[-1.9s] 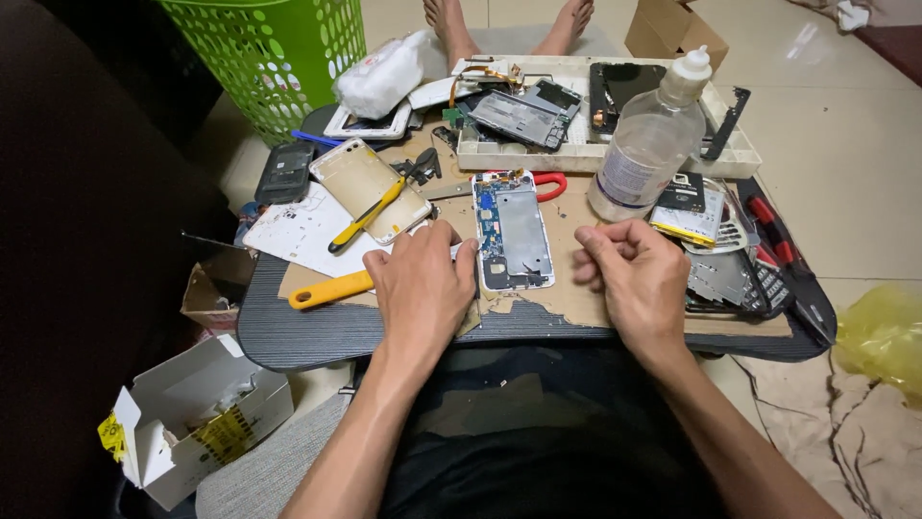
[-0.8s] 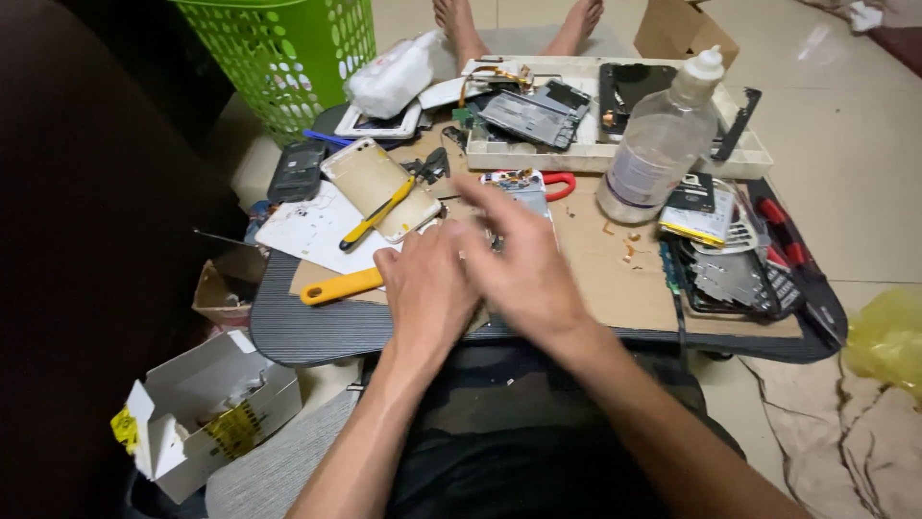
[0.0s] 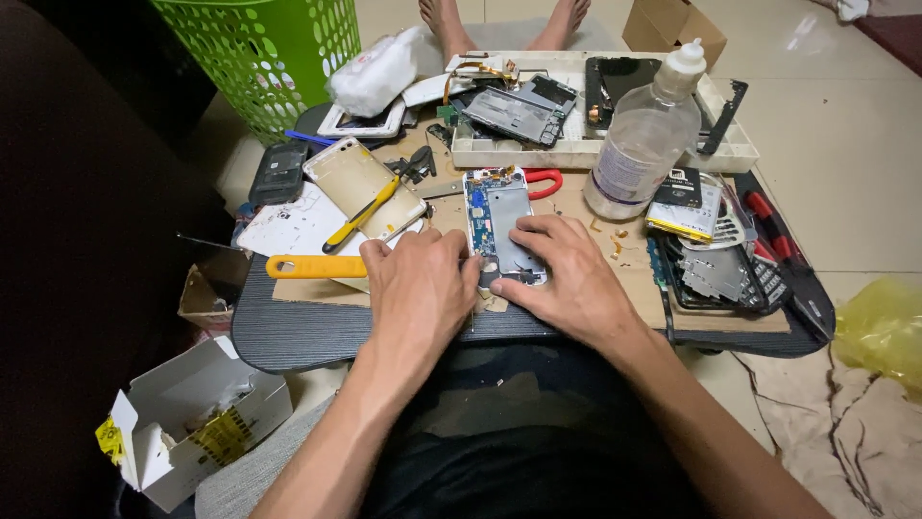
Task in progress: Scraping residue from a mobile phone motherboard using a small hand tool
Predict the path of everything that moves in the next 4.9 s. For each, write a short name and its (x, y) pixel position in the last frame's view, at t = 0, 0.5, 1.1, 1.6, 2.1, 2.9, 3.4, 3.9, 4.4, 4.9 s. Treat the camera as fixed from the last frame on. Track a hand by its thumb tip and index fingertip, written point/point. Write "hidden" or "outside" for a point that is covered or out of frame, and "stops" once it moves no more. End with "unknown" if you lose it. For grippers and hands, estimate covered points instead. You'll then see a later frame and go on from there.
opened white phone with blue motherboard: (503, 225) (502, 225) (502, 225) (501, 226) (500, 227) (512, 261) (529, 230) (544, 236) (530, 225) (534, 223)
yellow-handled knife: (349, 267) (360, 209) (366, 197) (372, 206) (367, 204) (335, 348) (335, 331) (346, 315) (327, 317) (311, 285)
small black precision screwdriver: hidden (469, 290) (469, 290) (469, 290) (469, 290) (469, 290) (469, 290) (469, 290) (439, 241) (418, 205)
left hand: (476, 256)/(461, 262) (477, 251)/(469, 258) (480, 246)/(468, 254) (482, 253)/(472, 259) (477, 251)/(469, 256) (463, 256)/(462, 264) (455, 235)/(456, 247) (475, 273)/(459, 272) (456, 252)/(439, 261) (447, 208)/(399, 195)
right hand: (497, 287)/(510, 236) (497, 290)/(509, 240) (502, 285)/(509, 245) (500, 286)/(507, 246) (499, 286)/(507, 246) (512, 229)/(521, 225) (526, 229)/(540, 200) (580, 195)/(577, 194) (546, 227)/(546, 210) (521, 235)/(538, 202)

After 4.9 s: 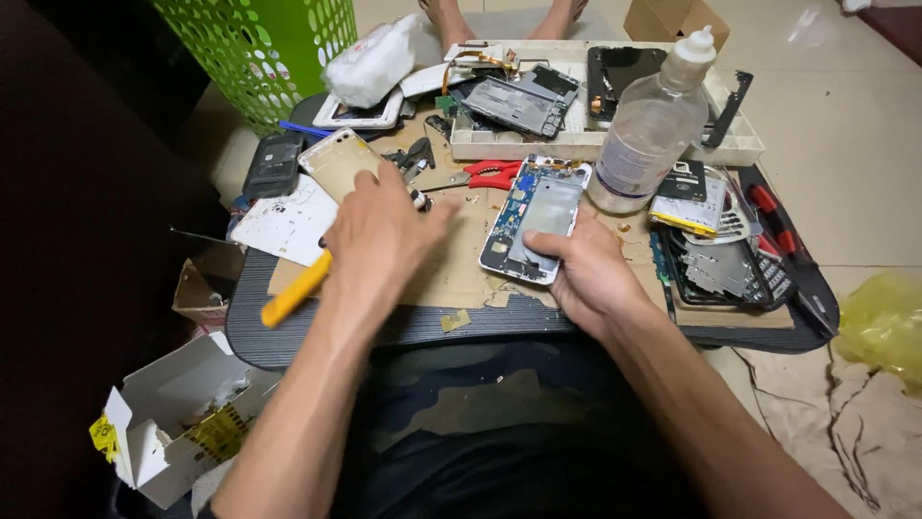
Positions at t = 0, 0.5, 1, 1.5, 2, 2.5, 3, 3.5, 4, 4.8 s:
opened white phone with blue motherboard: (536, 219) (547, 211) (549, 209) (552, 211) (553, 211) (553, 212) (548, 215) stops
yellow-handled knife: (308, 283) (360, 314) (366, 324) (369, 322) (370, 323) (375, 322) (372, 319) (368, 299) stops
left hand: (447, 204)/(398, 189) (480, 238)/(470, 256) (486, 252)/(480, 260) (493, 256)/(484, 265) (493, 254)/(482, 263) (505, 261)/(491, 271) (494, 251)/(489, 260) (496, 257)/(493, 263) stops

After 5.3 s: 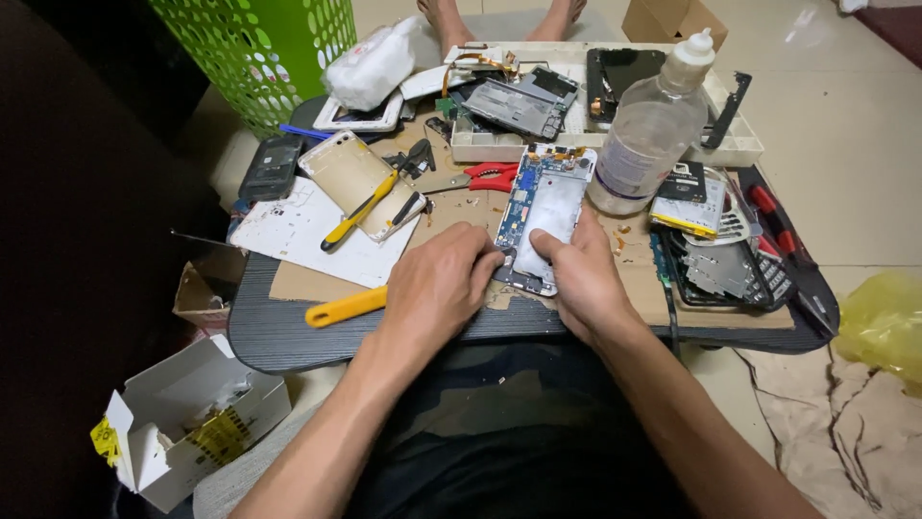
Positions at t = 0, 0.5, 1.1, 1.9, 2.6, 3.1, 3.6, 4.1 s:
opened white phone with blue motherboard: (545, 219) (546, 220) (545, 219) (550, 216) (550, 215) (549, 213) (515, 231) (498, 216)
yellow-handled knife: (369, 300) (372, 303) (394, 358) (426, 436) (433, 426) (433, 407) (397, 315) (360, 219)
left hand: (493, 255)/(488, 262) (501, 264)/(496, 272) (491, 267)/(483, 279) (503, 266)/(494, 280) (500, 264)/(490, 282) (500, 261)/(491, 277) (464, 252)/(468, 258) (478, 250)/(494, 251)
right hand: (529, 234)/(547, 198) (528, 235)/(549, 198) (525, 237)/(548, 207) (529, 234)/(545, 209) (529, 237)/(547, 213) (531, 236)/(548, 210) (523, 236)/(544, 216) (518, 230)/(528, 197)

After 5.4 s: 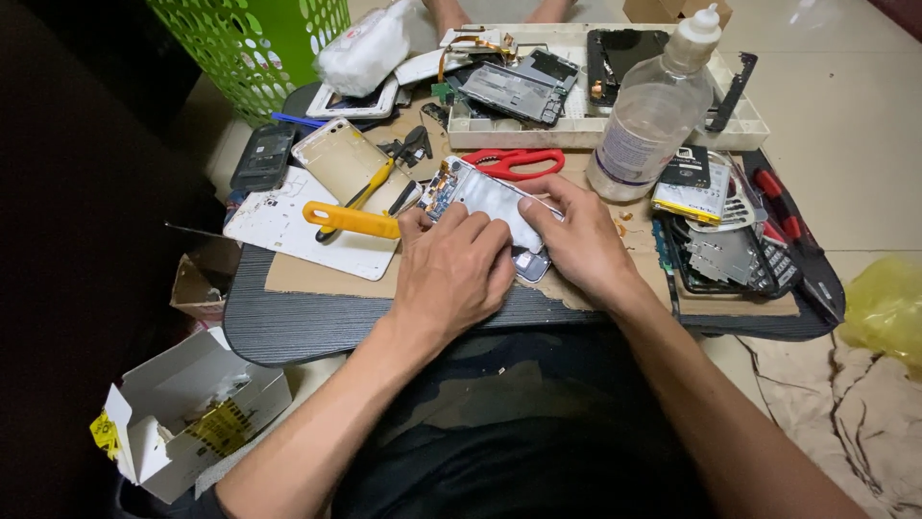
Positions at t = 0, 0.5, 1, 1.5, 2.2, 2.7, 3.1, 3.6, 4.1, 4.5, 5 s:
yellow-handled knife: (382, 225) (383, 224) (376, 232) (376, 233) (378, 233) (378, 233) (378, 232) (374, 235) (382, 245) stops
left hand: (511, 241)/(498, 246) (511, 243)/(499, 247) (493, 237)/(488, 236) (493, 237)/(488, 234) (493, 236)/(488, 236) (492, 235)/(488, 235) (494, 234)/(489, 235) (490, 230)/(486, 228) (488, 228)/(489, 224) (493, 232)/(490, 224) (497, 231)/(507, 224)
right hand: (523, 206)/(512, 190) (525, 205)/(514, 189) (551, 250)/(539, 240) (538, 245)/(553, 248) (546, 243)/(556, 246) (530, 244)/(543, 244) (530, 239)/(542, 242) (577, 210)/(570, 233) (545, 213)/(552, 205) (532, 219)/(505, 218) (516, 218)/(513, 229)

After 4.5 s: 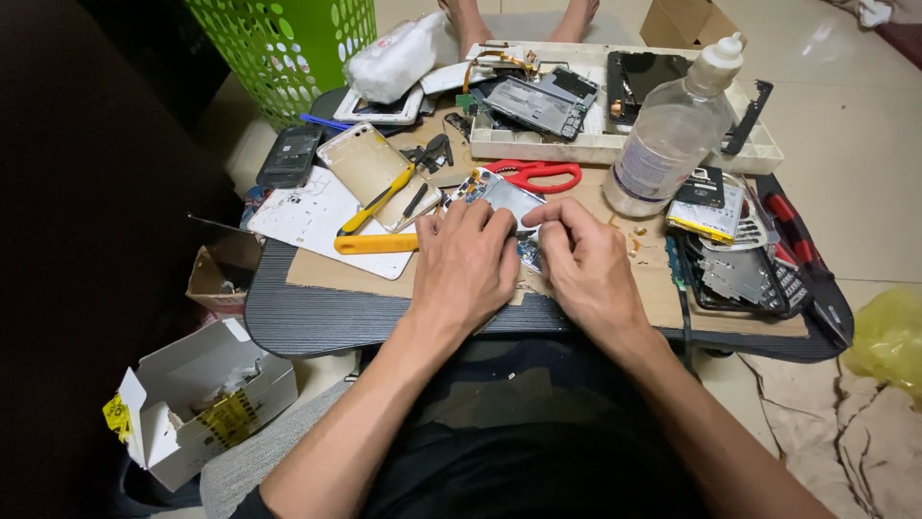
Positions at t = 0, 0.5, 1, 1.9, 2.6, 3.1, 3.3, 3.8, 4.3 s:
opened white phone with blue motherboard: (509, 216) (507, 215) (516, 221) (554, 190) stops
small black precision screwdriver: (413, 202) (413, 202) (413, 202) (434, 193) (501, 213) stops
left hand: (512, 240)/(509, 233) (517, 239)/(526, 233) (520, 250)/(528, 245) (425, 206)/(422, 191) (493, 222)/(490, 206) (496, 225)/(494, 206) stops
right hand: (551, 230)/(525, 227) (536, 227)/(532, 238) (531, 240)/(555, 202) (562, 204)/(564, 187) (559, 215)/(578, 186) (560, 212)/(577, 187) (562, 213)/(577, 188) (564, 209)/(577, 189) (554, 210)/(575, 188)

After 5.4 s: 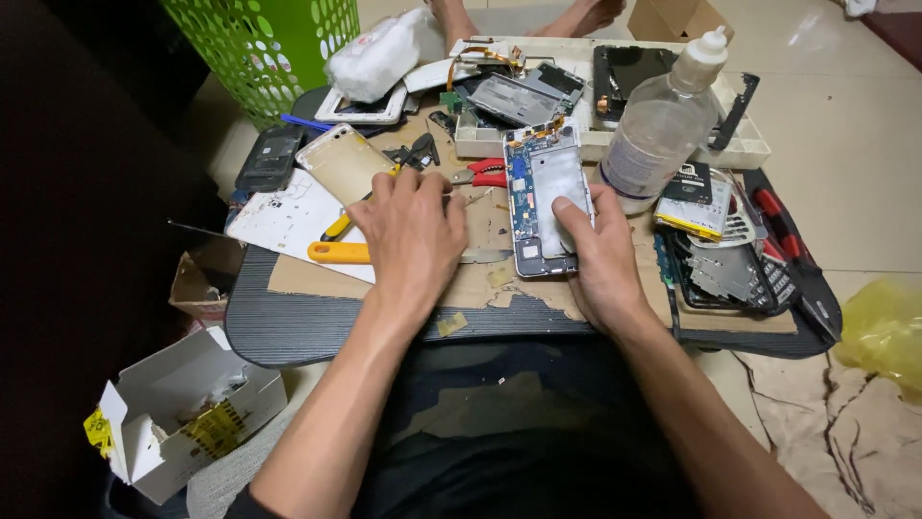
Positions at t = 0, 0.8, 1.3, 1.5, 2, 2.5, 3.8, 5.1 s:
opened white phone with blue motherboard: (547, 199) (551, 200) (552, 192) (552, 193) (552, 192) (555, 190) (555, 190) (564, 180)
small black precision screwdriver: hidden (432, 137) (504, 217) (510, 221) (508, 226) (510, 229) (516, 223) (460, 223)
left hand: (458, 200)/(450, 192) (462, 161)/(449, 154) (481, 215)/(498, 219) (483, 221)/(502, 227) (478, 224)/(500, 235) (482, 226)/(501, 238) (493, 230)/(504, 226) (512, 248)/(515, 243)
right hand: (554, 196)/(562, 187) (555, 199)/(563, 188) (559, 209)/(572, 179) (564, 205)/(575, 180) (563, 209)/(578, 181) (560, 208)/(576, 179) (559, 205)/(577, 181) (623, 180)/(563, 166)

